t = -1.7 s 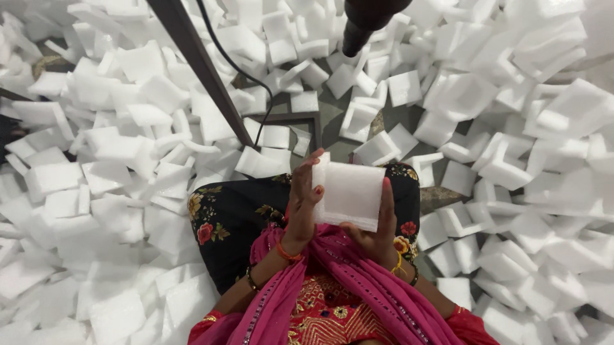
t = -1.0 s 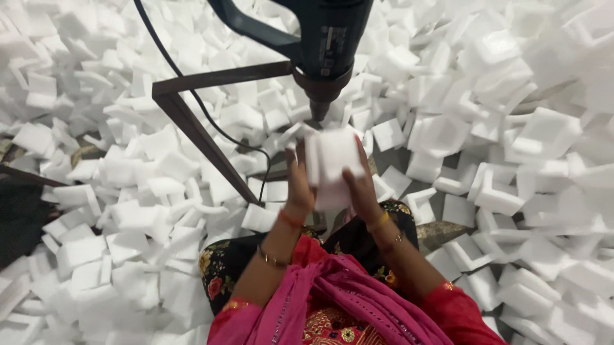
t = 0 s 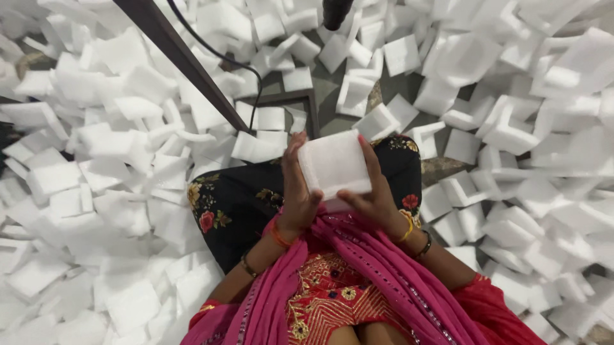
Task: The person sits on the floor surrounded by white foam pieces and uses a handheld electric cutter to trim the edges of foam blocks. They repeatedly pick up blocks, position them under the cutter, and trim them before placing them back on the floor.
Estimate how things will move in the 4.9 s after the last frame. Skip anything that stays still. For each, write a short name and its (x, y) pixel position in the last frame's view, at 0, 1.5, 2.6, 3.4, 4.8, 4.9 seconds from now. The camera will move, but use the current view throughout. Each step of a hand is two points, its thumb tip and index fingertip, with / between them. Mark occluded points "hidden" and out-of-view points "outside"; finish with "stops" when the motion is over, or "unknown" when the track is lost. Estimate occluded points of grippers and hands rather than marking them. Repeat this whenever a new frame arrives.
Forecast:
white foam corner block: (335, 169) (331, 136) (334, 162) (339, 204) hidden hidden
left hand: (320, 191)/(300, 137) (276, 120)/(304, 100) (299, 180)/(302, 142) (336, 237)/(321, 200) (191, 260)/(172, 264) (203, 260)/(187, 263)
right hand: (340, 193)/(365, 140) (331, 160)/(365, 107) (336, 208)/(376, 154) (352, 231)/(355, 209) (244, 136)/(253, 119) (241, 142)/(249, 124)

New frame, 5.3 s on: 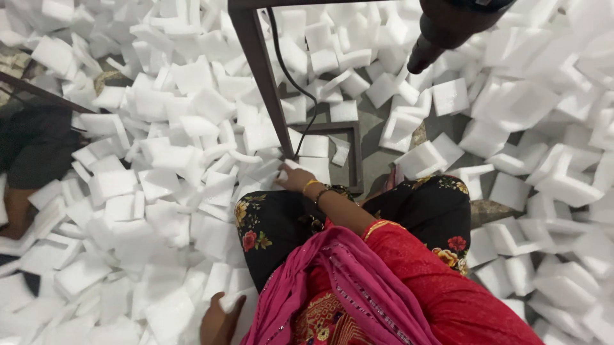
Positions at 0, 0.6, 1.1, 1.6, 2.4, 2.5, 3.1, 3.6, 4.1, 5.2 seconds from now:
white foam corner piece: (290, 171) (387, 198) (391, 190) (399, 190) (376, 193) (391, 185) (379, 169) (374, 220) (408, 203) (430, 43)
flat white foam sheet: hidden (283, 236) (282, 258) (284, 212) (317, 221) (314, 220) (335, 229) (349, 213) hidden hidden
left hand: (244, 296)/(220, 294) (261, 213)/(247, 207) (287, 249)/(275, 234) (255, 193)/(247, 189) (312, 256)/(299, 217) (311, 248)/(290, 219) (337, 234)/(322, 215) (326, 202)/(355, 207) (378, 205)/(367, 175) (373, 15)/outside
right hand: (277, 181)/(283, 167) (399, 201)/(401, 182) (405, 197)/(412, 178) (408, 191)/(414, 186) (370, 220)/(383, 196) (381, 214)/(395, 192) (377, 190)/(383, 172) (374, 250)/(398, 201) (397, 234)/(446, 188) (440, 35)/(447, 8)

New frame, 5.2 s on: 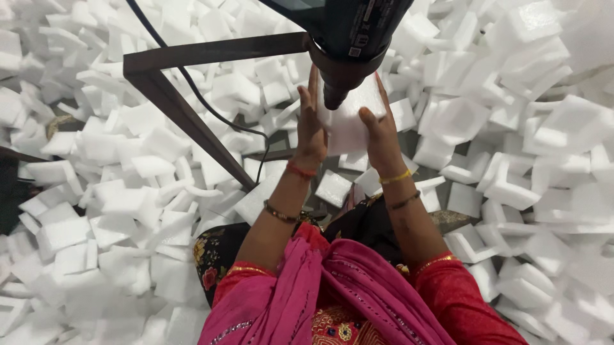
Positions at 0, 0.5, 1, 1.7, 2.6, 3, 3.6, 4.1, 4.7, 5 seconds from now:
white foam corner piece: (351, 117) (354, 240) (314, 257) (319, 249) (323, 106) (342, 183) (331, 249) (341, 237) (360, 193) (369, 171)
left hand: (295, 90)/(317, 61) (327, 253)/(320, 205) (312, 279)/(275, 226) (280, 274)/(282, 220) (274, 77)/(299, 56) (312, 193)/(312, 162) (322, 242)/(313, 230) (308, 245)/(304, 240) (268, 214)/(244, 197) (273, 207)/(246, 198)
right hand: (361, 107)/(370, 72) (352, 270)/(387, 216) (335, 290)/(347, 223) (335, 273)/(361, 224) (339, 90)/(356, 59) (344, 209)/(380, 164) (335, 260)/(345, 222) (350, 235)/(353, 208) (404, 215)/(387, 196) (344, 226)/(338, 223)

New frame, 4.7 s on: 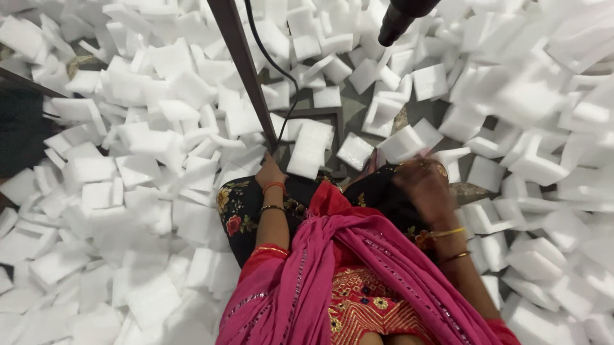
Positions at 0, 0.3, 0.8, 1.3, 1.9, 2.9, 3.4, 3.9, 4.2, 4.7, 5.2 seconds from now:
white foam corner piece: (393, 153) (406, 132) stops
rectangular white foam sheet: (309, 149) (309, 149) (325, 149) (329, 213) (346, 180) (351, 181) (350, 181) (347, 225) (350, 216) (313, 192) (306, 154)
L-shaped white foam piece: hidden hidden hidden hidden (190, 202) (192, 172) (265, 192) (323, 194) (325, 189) (338, 207) (355, 142)
left hand: (290, 173)/(267, 155) (296, 167)/(269, 156) (314, 178)/(302, 172) (332, 223)/(343, 212) (205, 210)/(175, 206) (212, 177)/(178, 156) (240, 195)/(259, 177) (331, 230)/(319, 193) (331, 226)/(321, 189) (321, 209)/(326, 201) (305, 165)/(292, 143)
right hand: (441, 171)/(424, 154) (371, 185)/(365, 182) (363, 184)/(361, 177) (339, 222)/(328, 194) (355, 184)/(356, 177) (356, 186)/(358, 180) (356, 182)/(358, 171) (363, 194)/(361, 185) (352, 212)/(345, 199) (356, 204)/(350, 194) (371, 147)/(350, 146)

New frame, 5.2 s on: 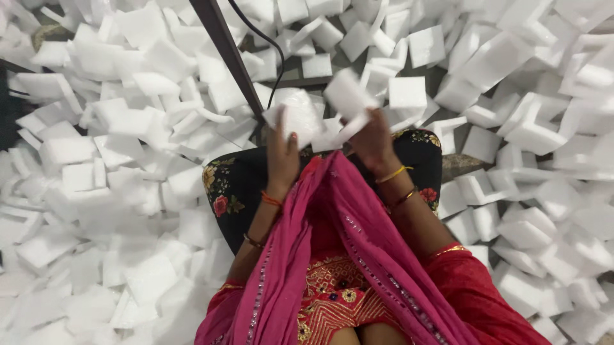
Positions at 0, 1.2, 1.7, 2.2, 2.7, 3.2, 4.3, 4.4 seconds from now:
L-shaped white foam piece: (350, 103) (337, 148) (334, 155) (353, 150) (349, 157) (350, 146) (366, 54) (362, 87)
left hand: (295, 131)/(279, 107) (291, 135)/(319, 138) (296, 141)/(335, 137) (321, 143)/(330, 121) (323, 154)/(321, 117) (322, 143)/(319, 107) (323, 39)/(333, 3) (333, 87)/(330, 41)
right hand: (367, 108)/(345, 108) (368, 153)/(355, 142) (339, 176)/(356, 126) (354, 177)/(382, 129) (350, 184)/(391, 136) (350, 173)/(388, 127) (366, 78)/(411, 19) (361, 116)/(404, 59)

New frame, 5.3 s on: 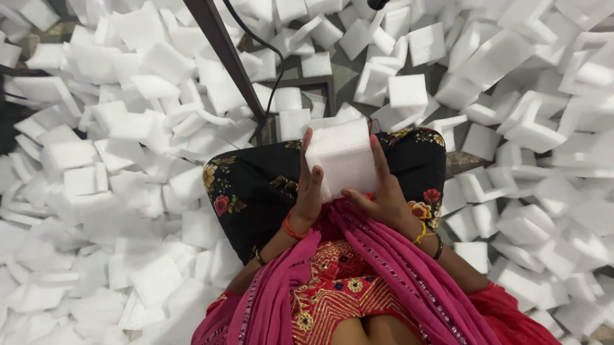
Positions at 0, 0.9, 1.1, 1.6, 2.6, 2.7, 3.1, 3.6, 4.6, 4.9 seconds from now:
small white foam square: (319, 132) (319, 132) (319, 132) (319, 132) (319, 132) (319, 132) (319, 132) (310, 150) (328, 138) (336, 144)
L-shaped white foam piece: (342, 159) outside outside (365, 70) (467, 122) hidden hidden hidden hidden hidden
L-shaped white foam piece: hidden hidden hidden hidden hidden hidden hidden (185, 142) (166, 127) (192, 125)
left hand: (317, 167)/(309, 133) outside outside (329, 65)/(331, 37) (237, 269)/(249, 266) outside (221, 293)/(226, 286) (186, 291)/(190, 286) (179, 132)/(168, 130) (214, 147)/(188, 135)
right hand: (346, 193)/(376, 137) (359, 1)/outside outside (365, 97)/(404, 48) (469, 146)/(471, 128) (552, 123)/(561, 105) (343, 122)/(335, 113) (320, 154)/(320, 133) (354, 147)/(351, 133) (359, 144)/(356, 136)

